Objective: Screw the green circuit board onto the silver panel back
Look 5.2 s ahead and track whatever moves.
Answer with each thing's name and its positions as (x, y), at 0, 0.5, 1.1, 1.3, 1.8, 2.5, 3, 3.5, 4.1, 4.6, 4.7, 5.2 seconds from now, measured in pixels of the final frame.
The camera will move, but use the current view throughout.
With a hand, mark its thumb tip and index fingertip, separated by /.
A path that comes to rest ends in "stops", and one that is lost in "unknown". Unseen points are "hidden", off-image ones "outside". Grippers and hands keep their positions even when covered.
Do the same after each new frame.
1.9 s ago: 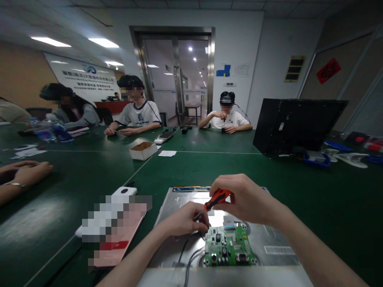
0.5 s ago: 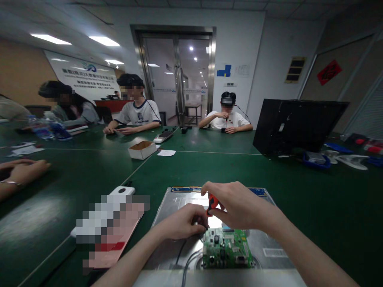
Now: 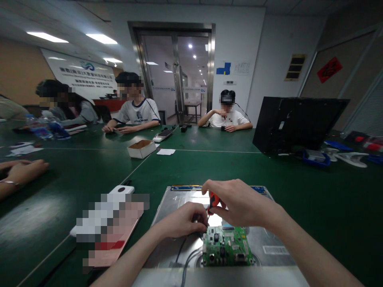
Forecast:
left hand: (205, 232)/(207, 229) (201, 231)/(209, 229) (203, 230)/(208, 231) (204, 230)/(209, 229) (202, 231)/(206, 229) (201, 231)/(206, 230) (200, 229)/(205, 227) (201, 231)/(206, 228) (201, 231)/(205, 228) (203, 230)/(208, 226) (202, 230)/(207, 225) (196, 232)/(206, 227)
right hand: (214, 209)/(203, 198) (213, 209)/(203, 200) (214, 210)/(204, 202) (213, 210)/(203, 201) (208, 209)/(203, 201) (211, 208)/(202, 199) (210, 209)/(204, 200) (210, 207)/(203, 198) (213, 211)/(205, 205) (209, 211)/(203, 207) (207, 209)/(204, 206) (206, 205)/(205, 202)

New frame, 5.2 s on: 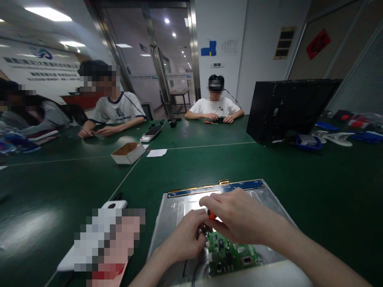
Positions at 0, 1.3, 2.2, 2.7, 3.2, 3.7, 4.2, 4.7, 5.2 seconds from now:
right hand: (208, 219)/(207, 215) (212, 218)/(206, 214) (207, 222)/(206, 216) (215, 227)/(209, 224) (215, 227)/(209, 222) (207, 224)/(210, 217) (209, 219)/(211, 215) (212, 225)/(210, 221) (217, 230)/(209, 224)

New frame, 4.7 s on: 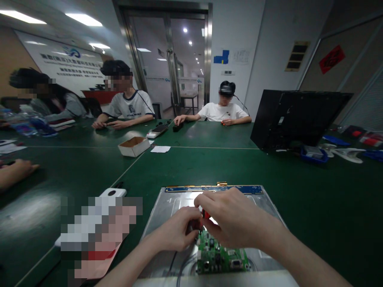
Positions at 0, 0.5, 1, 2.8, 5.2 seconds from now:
right hand: (204, 220)/(202, 216) (208, 226)/(201, 219) (208, 229)/(202, 221) (202, 234)/(201, 221) (203, 223)/(204, 214)

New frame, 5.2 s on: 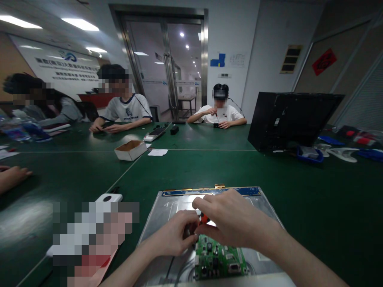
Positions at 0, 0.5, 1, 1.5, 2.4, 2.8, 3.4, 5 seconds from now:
right hand: (200, 227)/(201, 218) (201, 218)/(202, 212) (208, 225)/(202, 218) (202, 223)/(201, 215) (205, 222)/(202, 217) (205, 224)/(202, 216) (206, 225)/(202, 219) (203, 227)/(203, 219)

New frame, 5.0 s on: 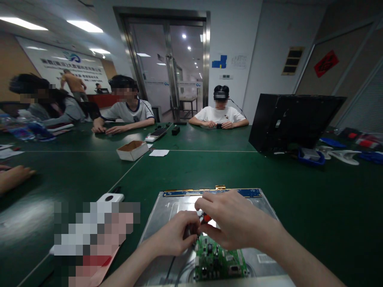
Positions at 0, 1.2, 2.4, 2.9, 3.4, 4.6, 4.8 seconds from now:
right hand: (203, 228)/(203, 220) (198, 226)/(202, 217) (202, 219)/(204, 215) (206, 222)/(202, 217) (195, 226)/(202, 216) (192, 222)/(197, 218) (201, 221)/(194, 213)

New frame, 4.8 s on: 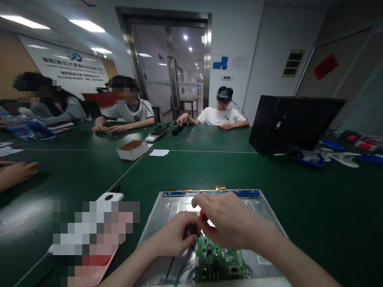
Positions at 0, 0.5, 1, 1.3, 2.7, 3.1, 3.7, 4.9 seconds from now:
right hand: (201, 222)/(194, 214) (199, 220)/(199, 216) (199, 220)/(199, 216) (195, 228)/(200, 217) (198, 219)/(201, 217) (195, 231)/(200, 221) (194, 228)/(202, 219) (196, 226)/(204, 221)

